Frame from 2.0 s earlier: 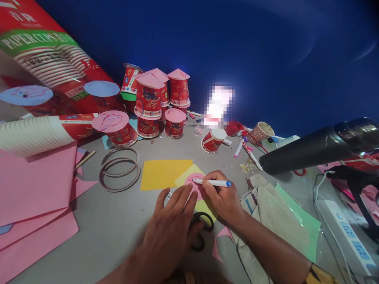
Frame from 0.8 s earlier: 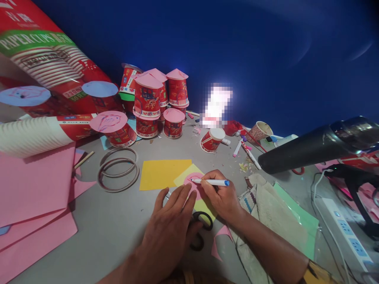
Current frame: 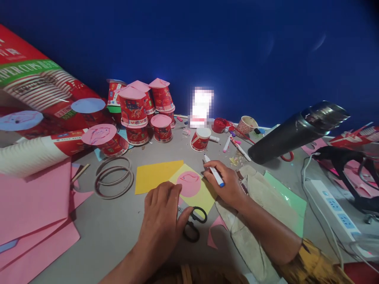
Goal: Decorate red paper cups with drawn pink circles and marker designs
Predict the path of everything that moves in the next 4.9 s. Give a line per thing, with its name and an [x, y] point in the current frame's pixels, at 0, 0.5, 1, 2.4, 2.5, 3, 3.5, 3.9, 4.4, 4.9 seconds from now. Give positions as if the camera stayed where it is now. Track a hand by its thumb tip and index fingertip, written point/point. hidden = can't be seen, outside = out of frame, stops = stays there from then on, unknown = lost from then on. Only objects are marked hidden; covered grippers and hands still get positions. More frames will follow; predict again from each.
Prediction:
white marker with blue end: [214, 171] [218, 169] [227, 159] [204, 187] [202, 188] [205, 187] [204, 187] [206, 188] stops
left hand: [187, 204]/[183, 188] [181, 190]/[178, 172] [180, 187]/[178, 187] unknown
right hand: [206, 172]/[204, 168] [210, 169]/[205, 169] [227, 152]/[221, 160] [195, 187]/[191, 187] [194, 187]/[191, 186] [195, 186]/[193, 186] [195, 185]/[194, 185] [197, 186]/[196, 186] [199, 186]/[198, 187] [199, 185]/[199, 187]

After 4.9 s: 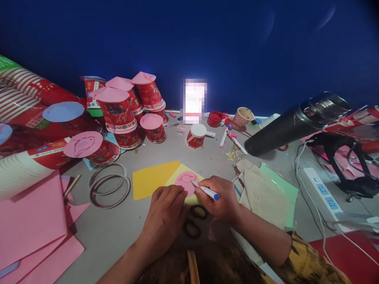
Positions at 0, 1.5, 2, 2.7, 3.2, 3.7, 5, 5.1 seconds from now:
white marker with blue end: [206, 190] [200, 191] [199, 191] [198, 188] [200, 187] [213, 183] [208, 185] [213, 184]
right hand: [197, 188]/[197, 189] [190, 191]/[191, 190] [190, 190]/[192, 190] [188, 187]/[190, 185] [190, 186]/[193, 185] [203, 180]/[205, 182] [200, 182]/[201, 183] [204, 180]/[204, 182]

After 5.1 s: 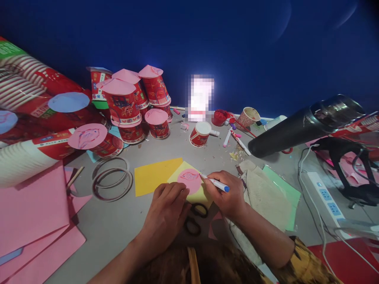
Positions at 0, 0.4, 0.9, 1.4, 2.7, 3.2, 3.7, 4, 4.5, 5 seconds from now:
white marker with blue end: [216, 183] [222, 175] [210, 175] [212, 174] [220, 171] [227, 169] [214, 181] [207, 187] [207, 186] [210, 183]
left hand: [186, 200]/[192, 195] [181, 193]/[179, 185] [182, 190]/[179, 181] [188, 187]/[182, 177] [202, 182]/[193, 172] [189, 180]/[185, 170] [187, 197]/[192, 185] [185, 199]/[191, 188] [186, 198]/[191, 186] [185, 198]/[191, 184]
right hand: [206, 178]/[206, 180] [214, 173]/[209, 170] [205, 176]/[202, 171] [207, 176]/[202, 170] [210, 179]/[210, 168] [220, 167]/[212, 165] [207, 180]/[205, 180] [199, 187]/[195, 185] [199, 186]/[196, 183] [205, 181]/[202, 180]

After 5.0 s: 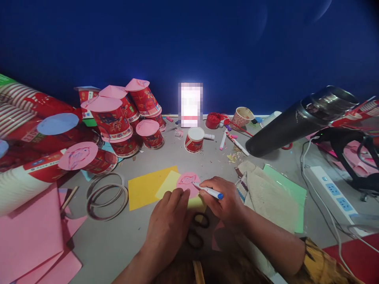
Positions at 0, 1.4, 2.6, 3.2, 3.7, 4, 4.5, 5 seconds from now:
white marker with blue end: [208, 190] [200, 190] [200, 186] [207, 185] [211, 182] [210, 182] [214, 179] [215, 174]
left hand: [185, 208]/[190, 193] [185, 209]/[191, 197] [186, 209]/[191, 195] [186, 208]/[191, 193] [187, 207]/[191, 193] [187, 207]/[190, 193] [186, 208]/[190, 193] [185, 203]/[186, 203]
right hand: [203, 189]/[199, 189] [193, 191]/[189, 189] [193, 187]/[190, 185] [200, 184]/[197, 183] [203, 181]/[201, 180] [203, 181]/[200, 180] [208, 179]/[204, 177] [211, 175]/[206, 170]

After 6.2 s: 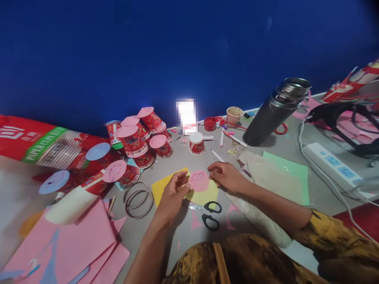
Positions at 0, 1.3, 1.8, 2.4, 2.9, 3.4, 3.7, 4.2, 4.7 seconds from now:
white marker with blue end: [219, 157] [221, 161] [202, 190] [221, 157] [214, 165] stops
left hand: [191, 183]/[188, 174] [208, 204]/[209, 192] [206, 197]/[207, 193] [210, 205]/[212, 190] [206, 203]/[206, 193] stops
right hand: [211, 174]/[207, 172] [226, 165]/[217, 160] [215, 199]/[211, 193] [222, 152]/[226, 157] [210, 166]/[214, 170] [208, 170]/[212, 172] stops

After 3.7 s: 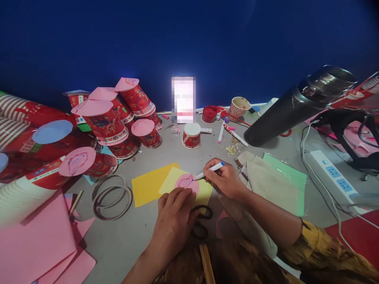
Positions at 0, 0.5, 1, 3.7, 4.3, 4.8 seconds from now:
white marker with blue end: [210, 170] [210, 170] [211, 169] [208, 161] stops
left hand: [193, 205]/[197, 196] [192, 206]/[196, 195] [191, 206]/[197, 195] [177, 196]/[173, 195] [185, 197]/[178, 191] [186, 197]/[180, 188]

